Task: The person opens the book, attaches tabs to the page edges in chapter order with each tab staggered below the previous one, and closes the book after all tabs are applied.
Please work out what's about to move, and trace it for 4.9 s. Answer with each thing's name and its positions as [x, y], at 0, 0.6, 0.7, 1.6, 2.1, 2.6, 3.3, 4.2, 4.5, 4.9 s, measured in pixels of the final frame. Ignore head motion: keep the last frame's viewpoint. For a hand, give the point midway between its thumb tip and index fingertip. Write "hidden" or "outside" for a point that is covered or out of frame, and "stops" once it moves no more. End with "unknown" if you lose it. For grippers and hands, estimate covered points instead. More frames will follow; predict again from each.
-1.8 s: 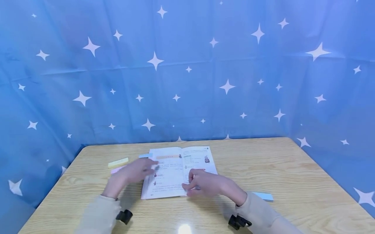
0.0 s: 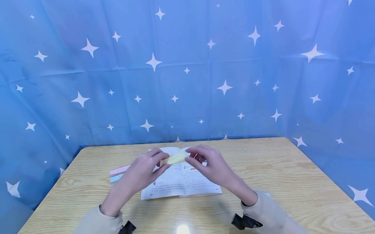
yellow sticky tab pad: [175, 159] [176, 163] [177, 162] [231, 173] [249, 185] stops
single yellow sticky tab: hidden [179, 161] [181, 157] [240, 129] [245, 128] [239, 129] [218, 146] [216, 157] stops
left hand: [174, 163] [179, 166] [178, 166] [233, 175] [248, 186] [243, 179] [206, 166] [213, 166] stops
right hand: [190, 158] [193, 157] [198, 151] [256, 127] [261, 126] [254, 128] [230, 144] [227, 155] [222, 149] [220, 156]

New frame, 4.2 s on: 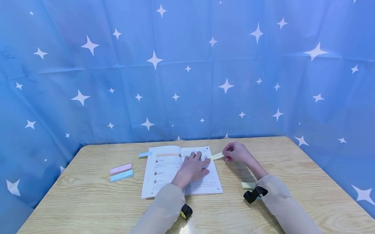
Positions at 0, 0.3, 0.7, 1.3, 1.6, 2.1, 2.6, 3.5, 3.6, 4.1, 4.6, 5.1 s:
single yellow sticky tab: [217, 156] [218, 158] [218, 158] [218, 158] [218, 158] [218, 158] [218, 158] [217, 164] [217, 163] [179, 129] [147, 145] [143, 162]
left hand: [215, 165] [214, 165] [214, 165] [205, 170] [192, 173] [177, 183] [176, 185] [176, 185] [176, 185] [176, 168] [174, 162] [174, 184]
right hand: [228, 154] [223, 149] [222, 156] [213, 171] [214, 182] [215, 184] [212, 185] [208, 177] [209, 173] [198, 164] [181, 187] [182, 173]

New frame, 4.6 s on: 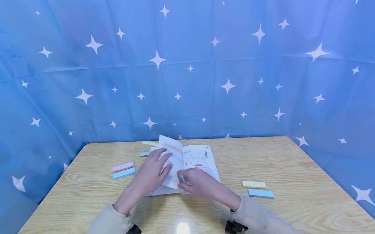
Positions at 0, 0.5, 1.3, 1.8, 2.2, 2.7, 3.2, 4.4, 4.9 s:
pink sticky tab pad: [123, 167] [123, 167] [123, 167] [123, 167] [124, 166] [124, 166] [148, 150] [184, 157] [223, 165]
single yellow sticky tab: [150, 143] [147, 158] stops
single pink sticky tab: hidden hidden hidden hidden hidden hidden hidden [196, 148] [249, 128]
left hand: [176, 160] [176, 182] [175, 182] [175, 182] [142, 163] [125, 167] [147, 155] [183, 161] [221, 166]
right hand: [183, 185] [184, 171] [183, 164] [193, 196] [191, 194] [195, 190] [195, 163] [214, 148] [265, 129]

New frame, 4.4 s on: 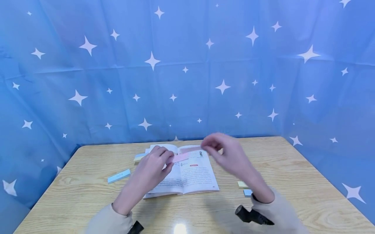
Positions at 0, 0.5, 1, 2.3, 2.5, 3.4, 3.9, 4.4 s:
pink sticky tab pad: [178, 158] [217, 166] [246, 174] [250, 178] stops
single pink sticky tab: [191, 149] [242, 129] [251, 128] [215, 154] [215, 159] [216, 164] hidden hidden
left hand: [178, 162] [216, 166] [243, 175] [205, 172] [207, 173] [213, 176] stops
right hand: [208, 148] [259, 130] [268, 129] [227, 152] [226, 157] [226, 162] [216, 164] unknown

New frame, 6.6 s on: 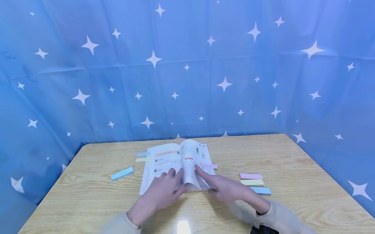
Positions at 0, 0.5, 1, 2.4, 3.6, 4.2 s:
blue sticky tab pad: [122, 174] [122, 174] [122, 174] [122, 174] [123, 173] [138, 155]
single pink sticky tab: [211, 166] [190, 133] [159, 142] [166, 142] stops
left hand: [189, 179] [190, 165] [180, 168] [176, 180] [124, 175] [138, 162]
right hand: [207, 179] [214, 159] [192, 173] [181, 161] [188, 194] [194, 166]

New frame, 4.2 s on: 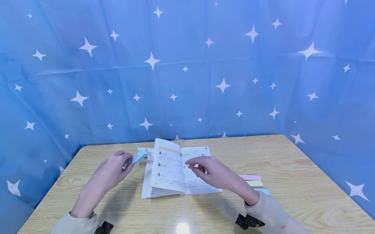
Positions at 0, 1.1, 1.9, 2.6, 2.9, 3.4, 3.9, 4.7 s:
blue sticky tab pad: [137, 157] [173, 175] [229, 180] [264, 211] stops
single blue sticky tab: hidden [176, 172] [245, 138] [247, 139] [238, 146] [222, 166] [223, 172] hidden
left hand: [136, 164] [171, 179] [228, 182] [261, 212] [255, 205] [213, 180] [216, 183] [217, 184]
right hand: [193, 168] [189, 172] [263, 140] [265, 142] [254, 146] [236, 165] [236, 171] [226, 178]

